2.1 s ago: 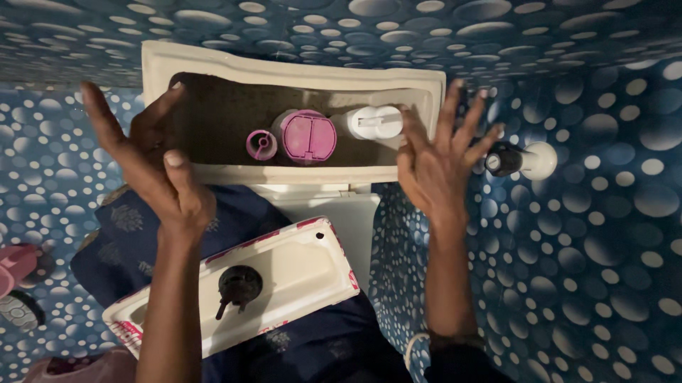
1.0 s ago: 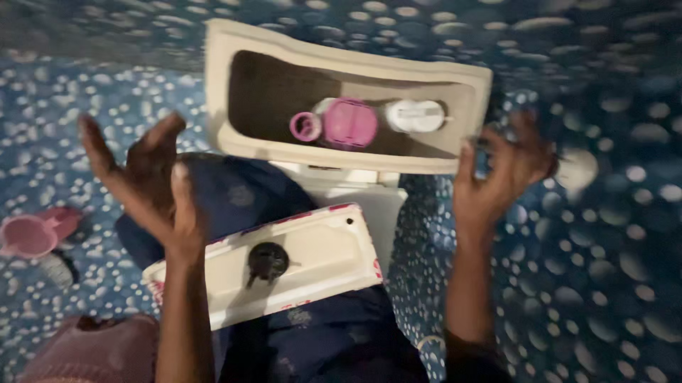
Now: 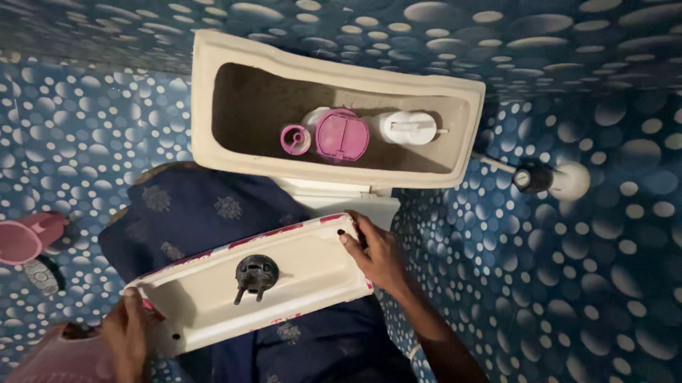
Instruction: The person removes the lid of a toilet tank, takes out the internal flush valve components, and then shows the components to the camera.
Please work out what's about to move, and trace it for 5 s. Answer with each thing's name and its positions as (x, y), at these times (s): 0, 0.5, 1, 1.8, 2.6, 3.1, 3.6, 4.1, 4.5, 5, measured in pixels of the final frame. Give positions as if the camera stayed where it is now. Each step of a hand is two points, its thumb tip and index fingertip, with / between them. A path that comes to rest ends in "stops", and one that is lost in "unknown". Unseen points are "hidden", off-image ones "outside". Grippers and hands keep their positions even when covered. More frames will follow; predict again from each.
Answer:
cream toilet tank lid with black button mechanism: (256, 282) (271, 272) (272, 264) (252, 280) (253, 278) (263, 265) stops
left hand: (128, 293)/(144, 294) (124, 272)/(144, 285) (146, 249)/(137, 251) (108, 277)/(122, 281) (116, 278)/(140, 285) (168, 281)/(145, 262) (134, 277)/(128, 272) (134, 265)/(118, 264) (160, 248)/(147, 229) (153, 246)/(145, 229)
right hand: (343, 235)/(349, 212) (365, 241)/(376, 207) (372, 234)/(377, 208) (435, 159)/(445, 110) (443, 149)/(422, 128) (520, 133)/(509, 109) (460, 134)/(460, 119) (451, 124)/(462, 114) (416, 132)/(422, 121) (447, 141)/(464, 112)

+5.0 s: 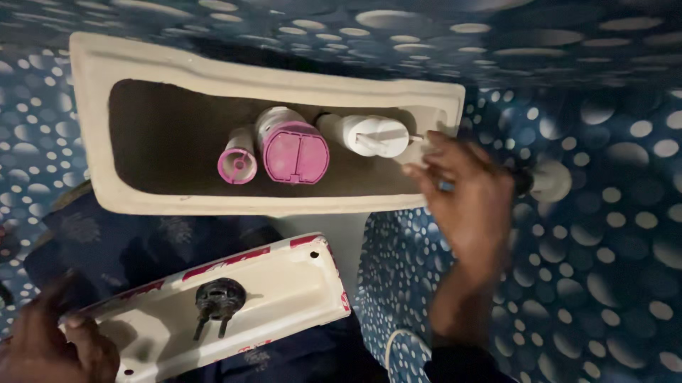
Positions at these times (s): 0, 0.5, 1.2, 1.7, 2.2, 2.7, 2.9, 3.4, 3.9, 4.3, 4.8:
pink and white flush valve with overflow tube: (290, 149) (290, 149) (290, 149) (290, 149) (282, 157) (273, 153) (266, 146) (273, 147) (287, 156) (301, 184) (240, 212)
left hand: (74, 313)/(66, 291) (92, 309)/(91, 290) (182, 232)/(164, 213) (247, 165)/(257, 135) (231, 171)/(228, 132) (246, 188)/(219, 165) (230, 167)/(209, 151) (227, 172)/(211, 156) (233, 193)/(213, 154) (217, 242)/(182, 167) (135, 276)/(30, 176)
right hand: (410, 167)/(428, 133) (385, 154)/(397, 104) (386, 169)/(405, 129) (308, 166)/(310, 130) (309, 175)/(306, 133) (294, 175)/(291, 128) (283, 186)/(278, 120) (282, 181)/(286, 119) (311, 195)/(317, 128) (325, 227)/(352, 145) (257, 292)/(294, 185)

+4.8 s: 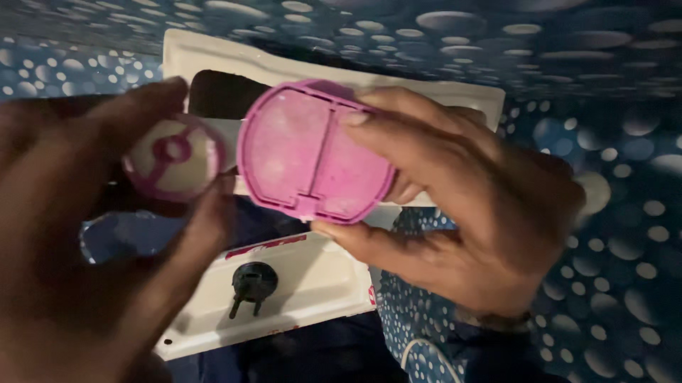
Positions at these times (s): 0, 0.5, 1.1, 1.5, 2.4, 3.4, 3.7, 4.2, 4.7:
pink and white flush valve with overflow tube: (309, 152) (243, 143) (300, 182) (306, 184) (314, 167) (414, 129) (341, 149) (286, 135) (308, 116)
left hand: (223, 193)/(173, 92) (183, 174)/(111, 94) (199, 196)/(136, 118) (206, 213)/(142, 133) (240, 189)/(201, 121) (285, 180)/(257, 133) (245, 192)/(199, 139) (220, 173)/(199, 135) (247, 158)/(219, 113)
right hand: (318, 219)/(368, 112) (276, 221)/(317, 130) (351, 240)/(402, 157) (335, 252)/(404, 165) (345, 236)/(399, 167) (509, 104)/(541, 82) (425, 200)/(480, 123) (342, 171)/(398, 95) (349, 184)/(402, 43)

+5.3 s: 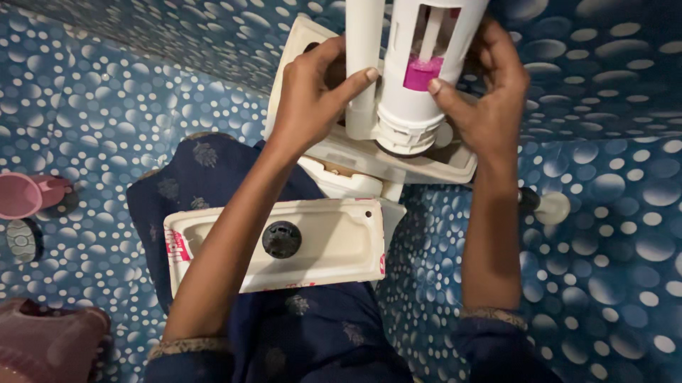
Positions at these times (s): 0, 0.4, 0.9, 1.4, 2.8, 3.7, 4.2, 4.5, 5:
pink and white flush valve with overflow tube: (423, 48) (435, 48) (385, 37) (306, 24) (314, 27) (307, 30) (297, 32) stops
left hand: (374, 72)/(366, 43) (385, 68)/(378, 27) (328, 48)/(326, 24) (244, 31)/(256, 27) (273, 50)/(277, 48) (274, 57)/(275, 57) (266, 57)/(267, 56) (266, 58)/(269, 57) (266, 60)/(271, 61)
right hand: (433, 83)/(470, 24) (450, 88)/(492, 26) (466, 78)/(499, 9) (421, 104)/(422, 87) (404, 101)/(402, 88) (405, 122)/(405, 106) (416, 161)/(402, 147) (413, 161)/(397, 144) (391, 167)/(370, 138)

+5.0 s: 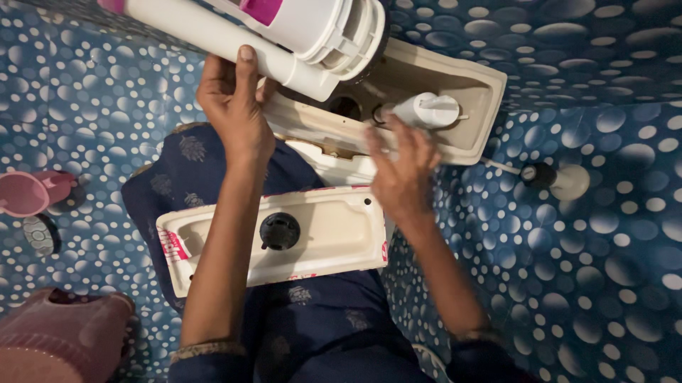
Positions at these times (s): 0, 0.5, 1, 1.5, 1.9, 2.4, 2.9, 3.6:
pink and white flush valve with overflow tube: (274, 17) (271, 12) (346, 13) (421, 13) (437, 20) (438, 26) (444, 61) (443, 59)
left hand: (243, 50)/(250, 50) (242, 50)/(245, 46) (304, 59)/(298, 45) (359, 43)/outside (372, 39)/outside (373, 48)/outside (376, 74)/(367, 17) (374, 77)/(367, 24)
right hand: (390, 155)/(366, 126) (384, 141)/(375, 98) (394, 100)/(459, 28) (400, 79)/(455, 16) (408, 82)/(450, 27) (412, 87)/(453, 35) (461, 89)/(544, 1) (431, 101)/(512, 5)

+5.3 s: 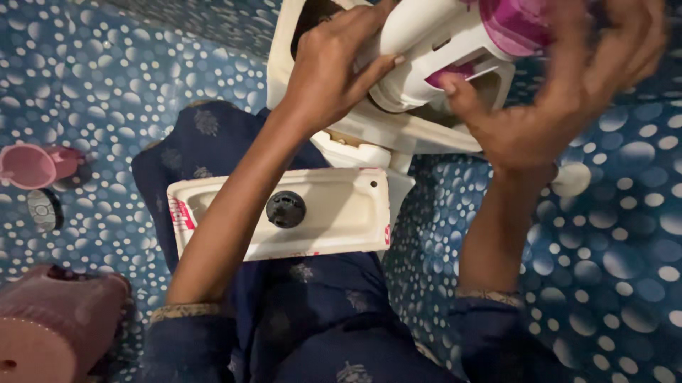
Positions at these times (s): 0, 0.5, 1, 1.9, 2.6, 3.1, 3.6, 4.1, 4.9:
pink and white flush valve with overflow tube: (453, 48) (445, 63) (459, 53) (492, 28) (506, 25) (498, 35) (518, 40) (520, 51) (603, 72)
right hand: (451, 83)/outside (513, 82)/(547, 71) (486, 86)/(616, 42) (438, 64)/(502, 22) (448, 67)/(511, 21) (449, 74)/(512, 34) (457, 72)/(537, 41) (464, 78)/(544, 63) (586, 94)/(578, 57)

